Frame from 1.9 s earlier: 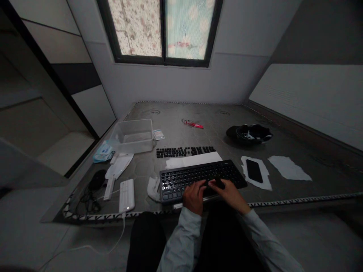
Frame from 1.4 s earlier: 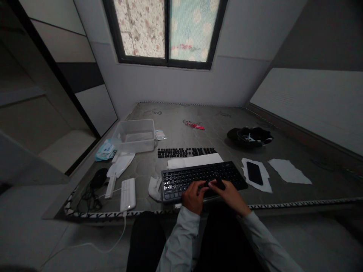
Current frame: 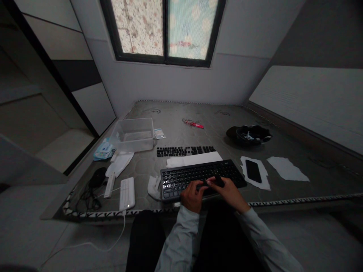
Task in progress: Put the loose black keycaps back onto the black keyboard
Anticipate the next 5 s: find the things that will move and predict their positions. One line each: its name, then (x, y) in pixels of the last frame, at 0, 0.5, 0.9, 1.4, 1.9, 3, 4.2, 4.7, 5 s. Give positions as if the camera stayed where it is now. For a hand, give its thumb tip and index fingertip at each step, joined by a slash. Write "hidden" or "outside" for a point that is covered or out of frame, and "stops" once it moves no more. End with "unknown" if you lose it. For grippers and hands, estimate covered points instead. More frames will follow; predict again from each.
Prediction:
black keycap puller tool: (219, 181) (219, 182) (219, 181) (217, 184) (217, 184) (216, 181) (188, 148) (188, 148) (195, 150)
black keycap: hidden hidden hidden hidden hidden (204, 183) (188, 153) (188, 153) hidden
left hand: (205, 186)/(202, 184) (206, 186)/(202, 185) (204, 186)/(202, 184) (201, 185)/(205, 179) (202, 185)/(205, 179) (203, 186)/(203, 184) (192, 183)/(194, 180) stops
right hand: (208, 182)/(207, 182) (208, 182)/(206, 182) (208, 182)/(206, 182) (206, 186)/(206, 184) (205, 186)/(206, 184) (205, 184)/(205, 183) (189, 154)/(190, 152) (188, 153)/(191, 151) unknown

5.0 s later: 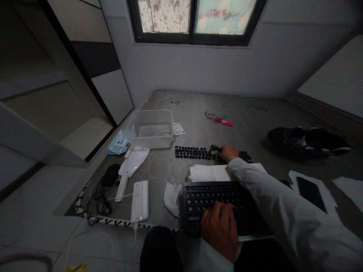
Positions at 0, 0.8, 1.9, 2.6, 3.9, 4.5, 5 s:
black keycap puller tool: (225, 155) (344, 213) (288, 214) (286, 214) (284, 199) (283, 216) (290, 214)
left hand: (229, 213)/(234, 209) (236, 234)/(239, 230) (258, 230)/(257, 216) (257, 230)/(256, 215) (256, 231)/(257, 216) (255, 230)/(259, 214) (257, 229)/(259, 214)

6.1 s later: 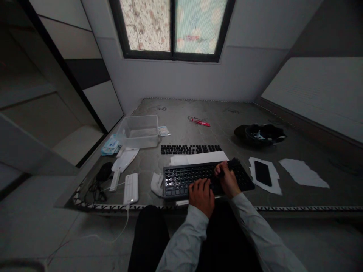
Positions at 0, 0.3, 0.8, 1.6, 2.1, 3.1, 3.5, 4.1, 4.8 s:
black keycap puller tool: (221, 174) (225, 168) (222, 180) (223, 182) (221, 181) (223, 182) (222, 182) (206, 140) (196, 146)
black keycap: hidden hidden hidden hidden hidden (210, 187) (211, 187) (203, 147) (196, 152)
left hand: (211, 191)/(211, 180) (212, 191)/(211, 181) (212, 190)/(211, 180) (208, 186)/(209, 182) (209, 187)/(209, 181) (214, 189)/(209, 188) (213, 190)/(210, 187) (213, 190)/(212, 181) (210, 186)/(210, 182)
right hand: (225, 161)/(222, 170) (218, 168)/(218, 171) (212, 185)/(213, 180) (213, 188)/(209, 180) (213, 184)/(211, 180) (213, 185)/(211, 183) (213, 187)/(211, 185) (203, 147)/(202, 146) (196, 152)/(198, 150)

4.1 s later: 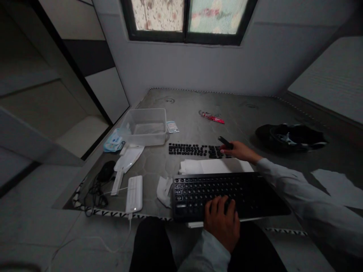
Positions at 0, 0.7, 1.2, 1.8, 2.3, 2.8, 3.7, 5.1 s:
black keycap puller tool: (226, 143) (209, 147) (208, 149) (207, 148) (213, 140) (286, 178) (249, 196) (246, 198)
black keycap: (221, 151) (208, 154) (207, 156) (207, 156) hidden hidden hidden hidden
left hand: (237, 213)/(235, 200) (232, 206)/(232, 201) (233, 207)/(232, 200) (233, 207)/(232, 200) (235, 213)/(233, 201) (233, 214)/(232, 202) stops
right hand: (221, 151)/(220, 150) (208, 154)/(210, 151) (207, 157)/(209, 154) (208, 156)/(208, 152) (210, 141)/(213, 142) (275, 170)/(271, 179) (251, 176)/(252, 187) (249, 178)/(250, 186)

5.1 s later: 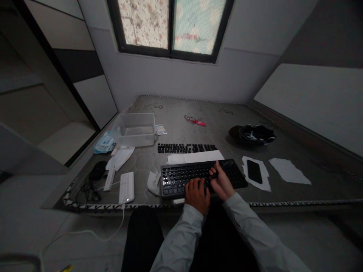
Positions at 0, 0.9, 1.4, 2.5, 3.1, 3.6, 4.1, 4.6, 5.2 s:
black keycap puller tool: (214, 175) (215, 176) (216, 174) (213, 170) (219, 165) (215, 166) (209, 165) (218, 180) (222, 167)
left hand: (206, 189)/(205, 179) (206, 189)/(205, 179) (206, 189)/(203, 177) (206, 188)/(200, 174) (206, 189)/(201, 175) (206, 189)/(202, 176) (207, 189)/(201, 177) (204, 187)/(205, 179) (205, 182)/(205, 177)
right hand: (216, 161)/(217, 167) (216, 160)/(217, 168) (218, 159)/(218, 167) (210, 158)/(212, 163) (212, 163)/(211, 167) (206, 167)/(206, 169) (203, 166)/(205, 172) (206, 174)/(211, 185) (216, 162)/(216, 172)

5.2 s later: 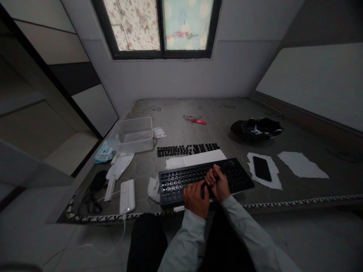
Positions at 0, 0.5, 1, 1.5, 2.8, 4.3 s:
black keycap puller tool: (221, 170) (221, 170) (214, 180) (206, 179) (213, 192) (232, 222)
black keycap: hidden hidden hidden (196, 183) (197, 186) (210, 218)
left hand: (205, 187)/(205, 182) (202, 187)/(204, 183) (198, 186)/(202, 183) (193, 183)/(195, 184) (197, 193)/(195, 185) (214, 225)/(206, 211)
right hand: (214, 165)/(216, 176) (210, 167)/(211, 176) (217, 166)/(217, 176) (209, 164)/(208, 174) (199, 190)/(198, 186) (229, 215)/(223, 211)

